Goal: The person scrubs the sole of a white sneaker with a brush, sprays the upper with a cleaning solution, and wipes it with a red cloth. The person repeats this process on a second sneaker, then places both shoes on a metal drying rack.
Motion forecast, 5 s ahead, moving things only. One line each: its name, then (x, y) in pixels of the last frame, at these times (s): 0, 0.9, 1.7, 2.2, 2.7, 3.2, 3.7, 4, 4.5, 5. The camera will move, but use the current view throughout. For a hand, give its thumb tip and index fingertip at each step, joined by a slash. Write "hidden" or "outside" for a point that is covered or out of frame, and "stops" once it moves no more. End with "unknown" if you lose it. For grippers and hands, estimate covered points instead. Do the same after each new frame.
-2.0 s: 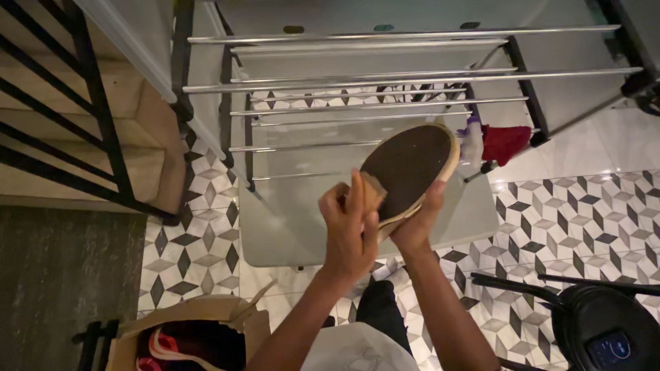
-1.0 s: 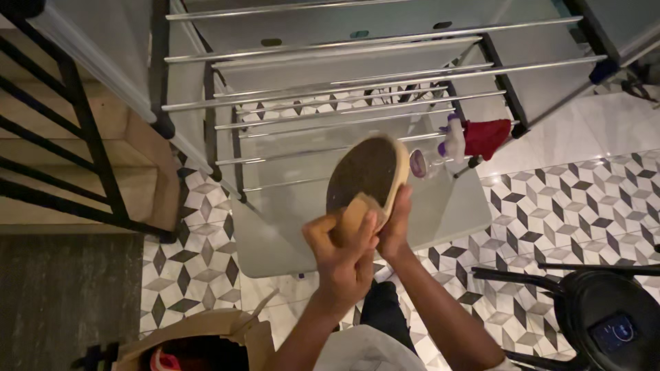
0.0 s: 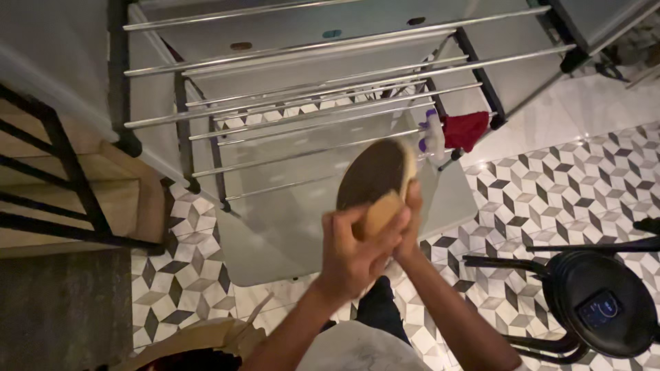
white high-top sneaker: (376, 188) (390, 209) (398, 228) (428, 218) (455, 221) (533, 228) (659, 273) outside outside (653, 293)
wooden scrub brush: (381, 214) (365, 224) (360, 208) (375, 216) (389, 214) (418, 237) (504, 259) (583, 280) (613, 279) (584, 270)
left hand: (398, 239)/(406, 213) (378, 242)/(381, 219) (366, 226)/(365, 200) (378, 237)/(380, 211) (388, 221)/(388, 197) (415, 250)/(415, 224) (491, 272)/(498, 248) (560, 299)/(579, 281) (587, 290)/(605, 271) (562, 280)/(575, 257)
right hand: (419, 190)/(380, 183) (429, 208)/(398, 188) (444, 214)/(419, 198) (497, 216)/(467, 185) (524, 233)/(502, 202) (605, 266)/(619, 234) outside outside outside outside

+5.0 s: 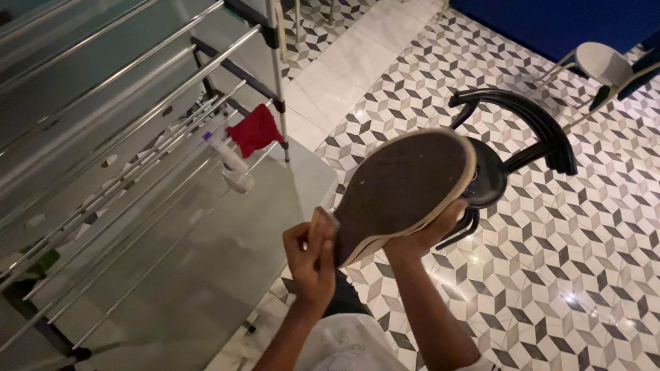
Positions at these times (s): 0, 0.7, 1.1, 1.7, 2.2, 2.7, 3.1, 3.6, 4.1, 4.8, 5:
white high-top sneaker: (402, 196) (329, 200) (303, 211) (310, 235) (355, 186) (368, 153) (367, 150) (357, 164) (272, 241) (265, 251) (275, 229)
wooden scrub brush: (324, 227) (272, 249) (239, 256) (232, 276) (264, 173) (253, 156) (252, 156) (255, 170) stops
left hand: (330, 237)/(323, 213) (295, 263)/(291, 244) (268, 269)/(260, 250) (243, 279)/(238, 278) (275, 188)/(272, 183) (261, 152)/(249, 158) (253, 151)/(243, 161) (314, 175)/(305, 174) (260, 264)/(255, 258) (273, 256)/(246, 255) (272, 236)/(249, 238)
right hand: (460, 208)/(433, 174) (378, 191)/(359, 164) (337, 204)/(316, 192) (341, 201)/(322, 191) (386, 157)/(366, 149) (383, 116)/(361, 121) (381, 111)/(360, 115) (367, 126)/(344, 131) (278, 219)/(257, 213) (301, 205)/(293, 202) (320, 197)/(312, 189)

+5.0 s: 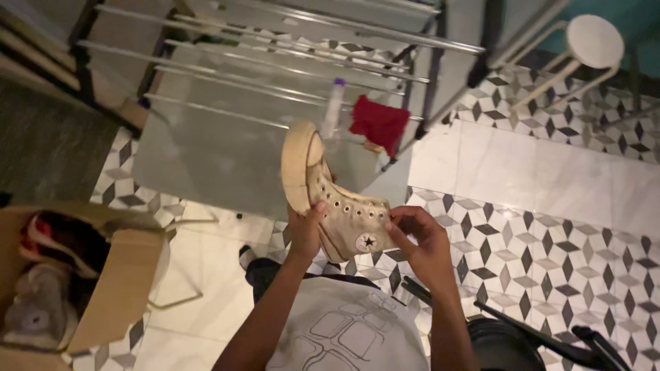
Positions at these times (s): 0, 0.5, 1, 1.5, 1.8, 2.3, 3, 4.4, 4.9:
white high-top sneaker: (330, 201) (399, 218) (394, 235) (340, 240) (322, 221) (270, 172) (239, 158) (187, 200) (143, 219)
spray bottle with purple nozzle: (333, 109) (333, 109) (333, 109) (333, 109) (333, 109) (333, 109) (333, 109) (322, 129) (256, 222)
left hand: (323, 201)/(311, 181) (392, 219)/(373, 187) (382, 237)/(388, 201) (330, 233)/(331, 207) (316, 214)/(317, 190) (231, 174)/(299, 139) (197, 165)/(263, 111) (149, 201)/(154, 188) (112, 217)/(84, 212)
right hand: (386, 228)/(391, 215) (423, 281)/(426, 252) (388, 291)/(386, 273) (319, 300)/(336, 272) (295, 284)/(316, 263) (283, 238)/(280, 226) (267, 211)/(277, 201) (321, 134)/(333, 123) (264, 207)/(258, 194)

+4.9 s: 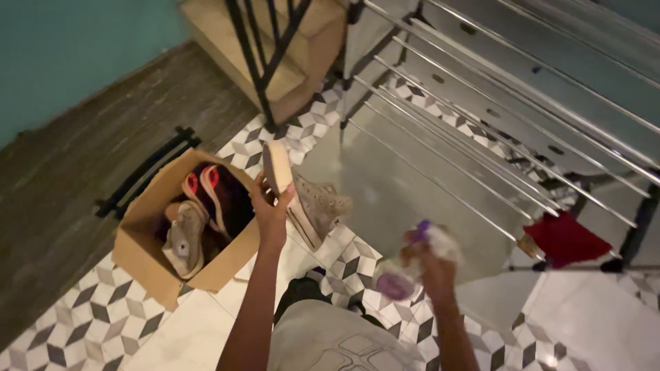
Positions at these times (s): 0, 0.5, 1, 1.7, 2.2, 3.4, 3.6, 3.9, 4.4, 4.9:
white high-top sneaker: (304, 201) (286, 190) (239, 137) (218, 116) (216, 102) (235, 120) (245, 131) (236, 131) (192, 137) (193, 146)
spray bottle with purple nozzle: (418, 258) (405, 259) (323, 168) (310, 163) (323, 156) (324, 137) (313, 84) (305, 102) (344, 163) (309, 116)
left hand: (290, 189)/(265, 172) (315, 196)/(254, 174) (275, 140)/(216, 113) (179, 104)/(204, 112) (166, 97)/(179, 96) (172, 94)/(200, 81) (189, 102)/(215, 88) (177, 101)/(210, 85) (114, 106)/(176, 77) (118, 100)/(179, 75)
right hand: (417, 245)/(416, 232) (386, 247)/(381, 245) (311, 155)/(310, 164) (304, 151)/(305, 164) (319, 144)/(314, 153) (318, 126)/(317, 138) (306, 73)/(306, 85) (299, 90)/(298, 108) (340, 151)/(332, 166) (300, 103)/(301, 115)

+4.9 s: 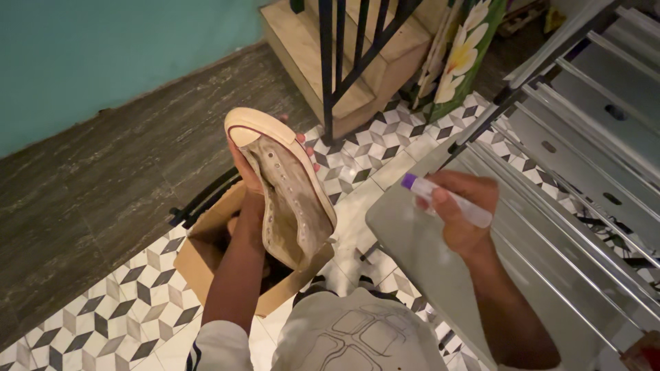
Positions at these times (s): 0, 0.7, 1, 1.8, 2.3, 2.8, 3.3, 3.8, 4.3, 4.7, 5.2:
white high-top sneaker: (284, 188) (276, 168) (286, 145) (309, 153) (306, 151) (305, 152) (312, 176) (320, 184) (331, 195) (337, 200) (357, 247)
spray bottle with purple nozzle: (445, 203) (441, 231) (436, 227) (428, 216) (424, 194) (408, 230) (438, 218) (461, 159) (448, 140) (451, 158) (451, 158)
left hand: (225, 136)/(285, 118) (217, 151)/(258, 118) (223, 166)/(245, 133) (286, 136)/(263, 134) (339, 154)/(289, 124) (277, 129)/(259, 136) (286, 163)/(267, 158) (299, 170)/(280, 166) (298, 181)/(289, 171) (298, 178)/(308, 173) (339, 201)/(356, 201)
right hand: (433, 186)/(420, 190) (438, 219)/(423, 224) (435, 212)/(421, 212) (423, 197)/(414, 211) (415, 182)/(408, 181) (395, 219)/(396, 226) (423, 218)/(445, 202) (436, 162)/(481, 135) (424, 147)/(474, 118) (421, 235)/(466, 224) (423, 342)/(448, 345)

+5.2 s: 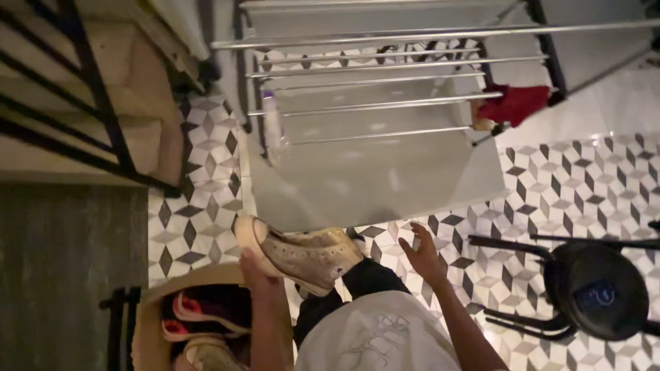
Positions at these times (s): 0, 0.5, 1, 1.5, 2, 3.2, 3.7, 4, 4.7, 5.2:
white high-top sneaker: (299, 256) (338, 243) (355, 246) (351, 249) (326, 246) (283, 254) (298, 272) (295, 243) (308, 242) (294, 267)
red cloth: (514, 104) (514, 104) (502, 97) (449, 140) (296, 208) (209, 226) (213, 213) (222, 182) (213, 205) (214, 236)
left hand: (245, 248)/(256, 226) (296, 229)/(298, 217) (304, 243)/(303, 230) (300, 250)/(294, 233) (308, 233)/(285, 209) (245, 254)/(248, 219) (251, 255)/(235, 221) (302, 249)/(244, 219) (324, 257)/(259, 231) (294, 271)/(237, 244)
right hand: (400, 240)/(412, 222) (493, 136)/(519, 102) (514, 98)/(513, 86) (465, 131)/(468, 115) (328, 219)/(293, 190) (238, 237)/(216, 215) (230, 235)/(209, 196) (247, 182)/(226, 162) (235, 218)/(202, 185) (223, 244)/(184, 231)

